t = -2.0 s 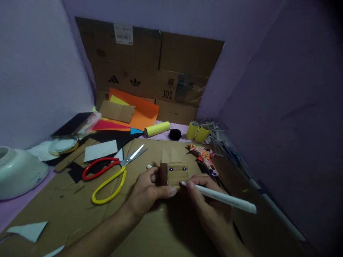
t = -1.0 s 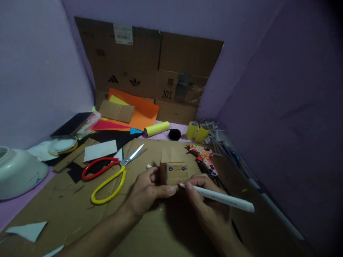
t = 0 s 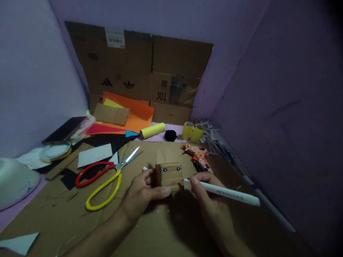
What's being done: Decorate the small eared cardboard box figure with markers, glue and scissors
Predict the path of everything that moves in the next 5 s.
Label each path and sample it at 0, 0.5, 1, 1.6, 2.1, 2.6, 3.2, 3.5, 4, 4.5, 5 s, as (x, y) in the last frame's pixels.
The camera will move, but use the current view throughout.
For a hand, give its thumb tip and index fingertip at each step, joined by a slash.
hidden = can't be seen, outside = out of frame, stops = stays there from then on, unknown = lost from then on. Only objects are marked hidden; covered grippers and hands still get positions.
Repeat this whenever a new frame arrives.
white marker with pink collar: (222, 191) (212, 195) (210, 196) (218, 193) (218, 190) (216, 190) (216, 190) (215, 191) (215, 192) (216, 190) (216, 189)
right hand: (191, 178)/(191, 186) (183, 181)/(182, 189) (181, 183)/(181, 192) (188, 178)/(188, 186) (189, 176)/(187, 181) (185, 175)/(184, 181) (185, 176)/(184, 182) (185, 176)/(184, 182) (183, 178)/(183, 183) (185, 177)/(185, 183) (186, 175)/(185, 183)

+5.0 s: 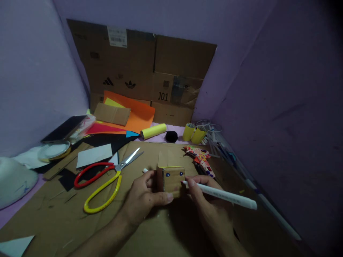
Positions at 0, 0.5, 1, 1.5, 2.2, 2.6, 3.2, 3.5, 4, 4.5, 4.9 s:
white marker with pink collar: (220, 193) (232, 196) (217, 207) (211, 205) (210, 204) (210, 204) (210, 203) (212, 201) (210, 201) (213, 204) (240, 199)
right hand: (189, 178)/(187, 186) (199, 176)/(197, 181) (186, 187)/(184, 189) (180, 188)/(178, 190) (182, 187)/(180, 189) (180, 187)/(178, 188) (182, 188)/(179, 192) (182, 186)/(180, 191) (181, 186)/(179, 189) (184, 187)/(181, 188) (208, 176)/(205, 179)

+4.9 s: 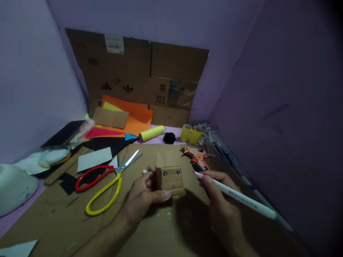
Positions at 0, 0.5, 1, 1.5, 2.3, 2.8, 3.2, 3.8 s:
small eared cardboard box figure: (170, 178) (170, 178) (170, 178) (170, 178) (170, 178) (170, 179) (162, 165) (163, 169)
white marker with pink collar: (234, 194) (217, 199) (223, 192) (216, 194) (215, 195) (214, 195) (204, 213) (176, 218)
left hand: (171, 194)/(166, 174) (172, 195)/(166, 173) (171, 193)/(167, 173) (171, 193)/(166, 173) (172, 194)/(167, 174) (172, 194)/(166, 173) (160, 175)/(165, 173) (156, 177)/(170, 176)
right hand: (204, 174)/(202, 178) (189, 183)/(186, 187) (195, 180)/(194, 187) (188, 181)/(186, 188) (187, 182)/(184, 187) (186, 182)/(184, 187) (174, 198)/(171, 198) (155, 212)/(146, 205)

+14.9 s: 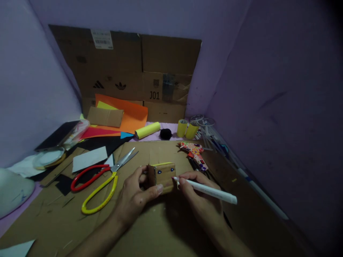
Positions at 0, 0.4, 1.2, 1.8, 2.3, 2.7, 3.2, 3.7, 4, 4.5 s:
white marker with pink collar: (206, 189) (207, 189) (199, 194) (197, 195) (198, 193) (197, 194) (197, 193) (197, 194) (208, 193) (221, 186)
left hand: (163, 185)/(156, 168) (163, 185)/(156, 168) (164, 185)/(158, 168) (163, 186)/(157, 169) (163, 186)/(157, 169) (164, 185)/(157, 168) (163, 185)/(157, 169) (163, 185)/(157, 169) (161, 185)/(156, 167) (156, 179)/(155, 163)
right hand: (180, 177)/(178, 183) (180, 177)/(179, 183) (172, 181)/(171, 185) (170, 182)/(169, 186) (171, 181)/(170, 187) (169, 183)/(168, 188) (170, 181)/(169, 186) (170, 182)/(169, 186) (181, 177)/(179, 178) (195, 167)/(194, 166)

